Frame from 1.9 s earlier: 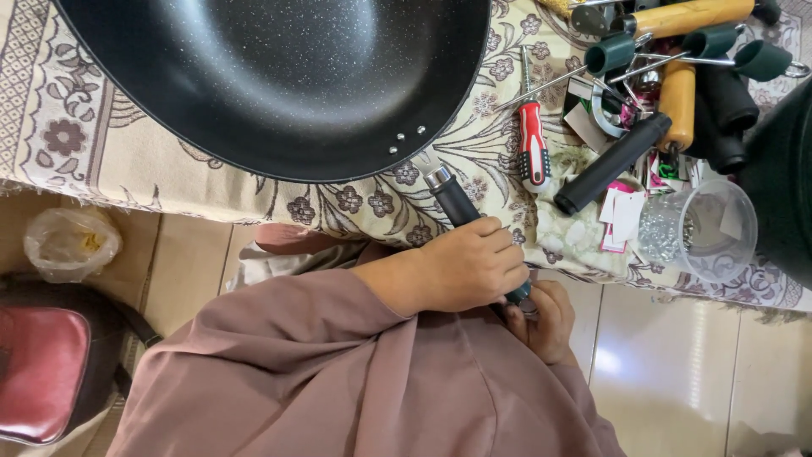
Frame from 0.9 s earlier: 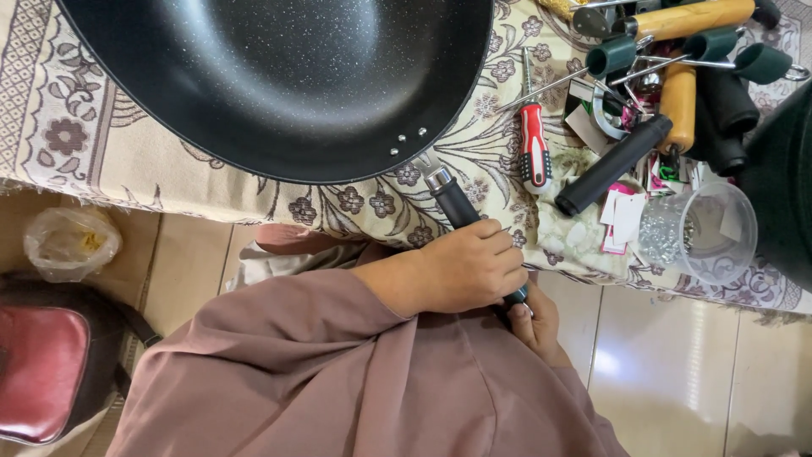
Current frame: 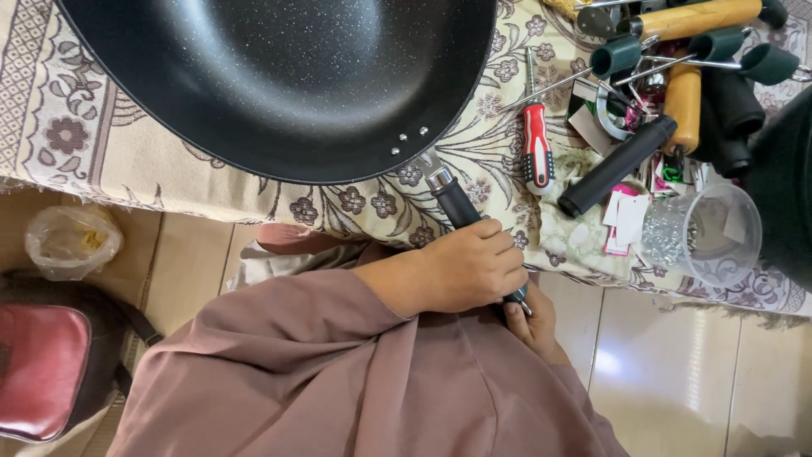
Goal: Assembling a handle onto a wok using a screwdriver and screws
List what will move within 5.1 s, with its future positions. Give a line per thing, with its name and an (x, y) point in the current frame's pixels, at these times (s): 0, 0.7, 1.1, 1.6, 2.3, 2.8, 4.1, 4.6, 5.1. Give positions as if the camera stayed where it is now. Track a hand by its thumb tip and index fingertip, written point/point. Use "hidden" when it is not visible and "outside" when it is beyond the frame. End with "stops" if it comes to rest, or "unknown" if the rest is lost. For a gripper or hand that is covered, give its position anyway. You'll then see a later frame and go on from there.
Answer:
right hand: (512, 302)/(505, 300) (519, 322)/(544, 287) (516, 324)/(525, 294) (512, 315)/(538, 288) (527, 310)/(527, 295) (508, 312)/(529, 292) (502, 312)/(528, 286) (529, 316)/(536, 283) (508, 304)/(525, 291)

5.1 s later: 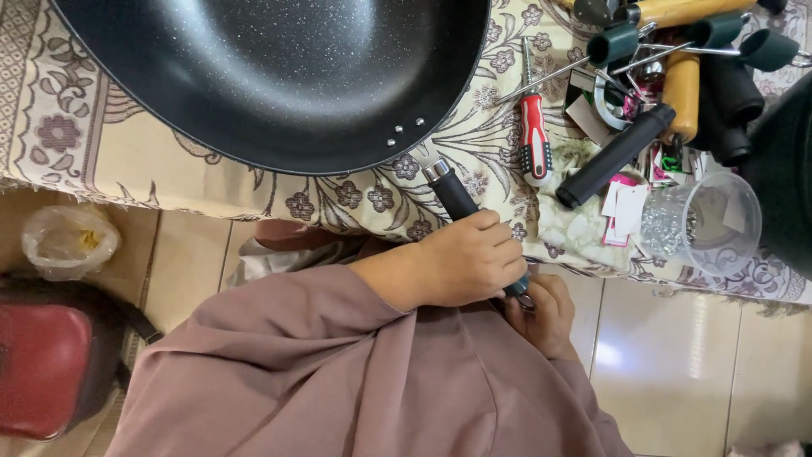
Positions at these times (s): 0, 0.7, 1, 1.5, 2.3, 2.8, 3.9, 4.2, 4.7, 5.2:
black speckled wok with black handle: (275, 51) (273, 44) (270, 36) (266, 32) (267, 15) (296, 25) (297, 18) (300, 19) (300, 11) (307, 14)
metal ring-headed handle bolt: (527, 302) (532, 296) (544, 297) (552, 293) (544, 289) (565, 305) (580, 302) (580, 300) (579, 294) (574, 298)
left hand: (498, 292)/(507, 264) (509, 294)/(519, 259) (514, 294)/(524, 256) (521, 287)/(533, 250) (518, 282)/(529, 245) (545, 306)/(560, 265) (540, 287)/(571, 261) (557, 298)/(569, 260) (546, 291)/(568, 257) (554, 303)/(565, 262)
right hand: (506, 298)/(523, 284) (551, 286)/(530, 303) (515, 311)/(552, 274) (535, 311)/(565, 277) (531, 287)/(545, 274) (595, 293)/(547, 294) (579, 296)/(588, 256) (567, 295)/(577, 274) (580, 298)/(588, 263) (578, 298)/(582, 268)

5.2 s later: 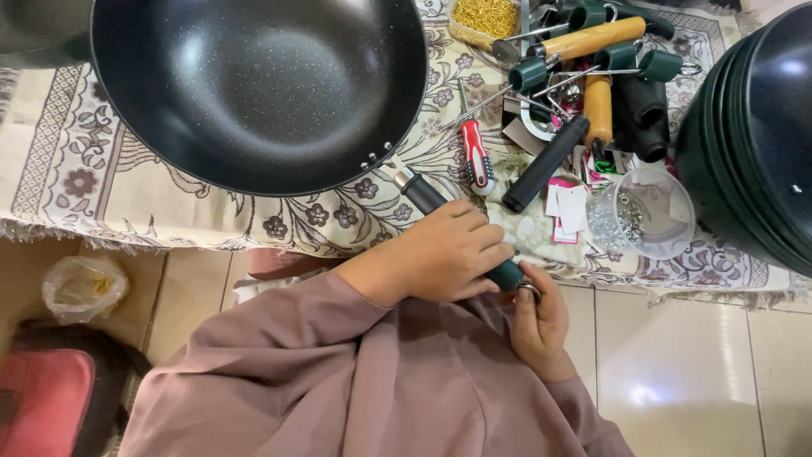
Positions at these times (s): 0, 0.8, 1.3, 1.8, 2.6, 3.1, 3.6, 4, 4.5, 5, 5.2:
metal ring-headed handle bolt: (528, 289) (520, 293) (517, 296) (510, 296) stops
left hand: (501, 289)/(503, 250) (496, 290)/(502, 252) (494, 290)/(497, 251) (485, 290)/(488, 253) (486, 288)/(488, 257) (492, 279)/(492, 265) (489, 286)/(491, 260) (483, 292)/(494, 260) (478, 289)/(489, 257) stops
right hand: (531, 289)/(531, 261) (534, 288)/(518, 277) (497, 299)/(518, 272) (521, 289)/(500, 289) (507, 290)/(502, 266) (526, 273)/(504, 254) (486, 306)/(506, 272) (489, 305)/(511, 291) (511, 278)/(492, 318) (500, 303)/(496, 290) (505, 295)/(481, 316)

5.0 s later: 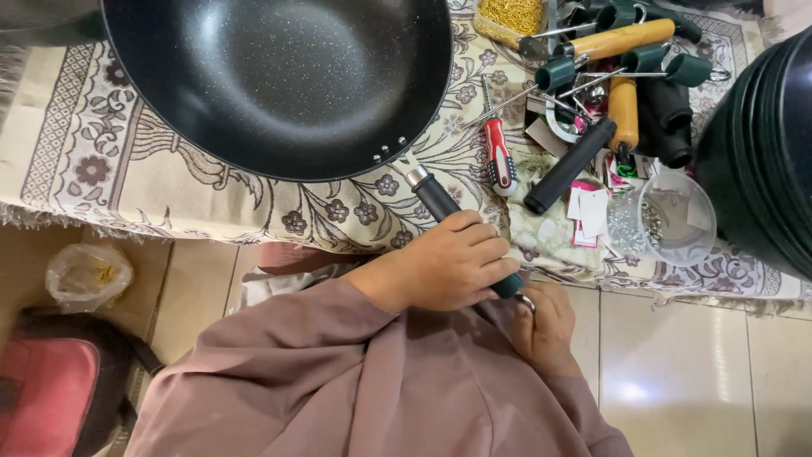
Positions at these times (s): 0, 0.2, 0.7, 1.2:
right hand: (519, 305)/(514, 292) (524, 297)/(497, 317) (503, 307)/(518, 286) (519, 304)/(509, 296)

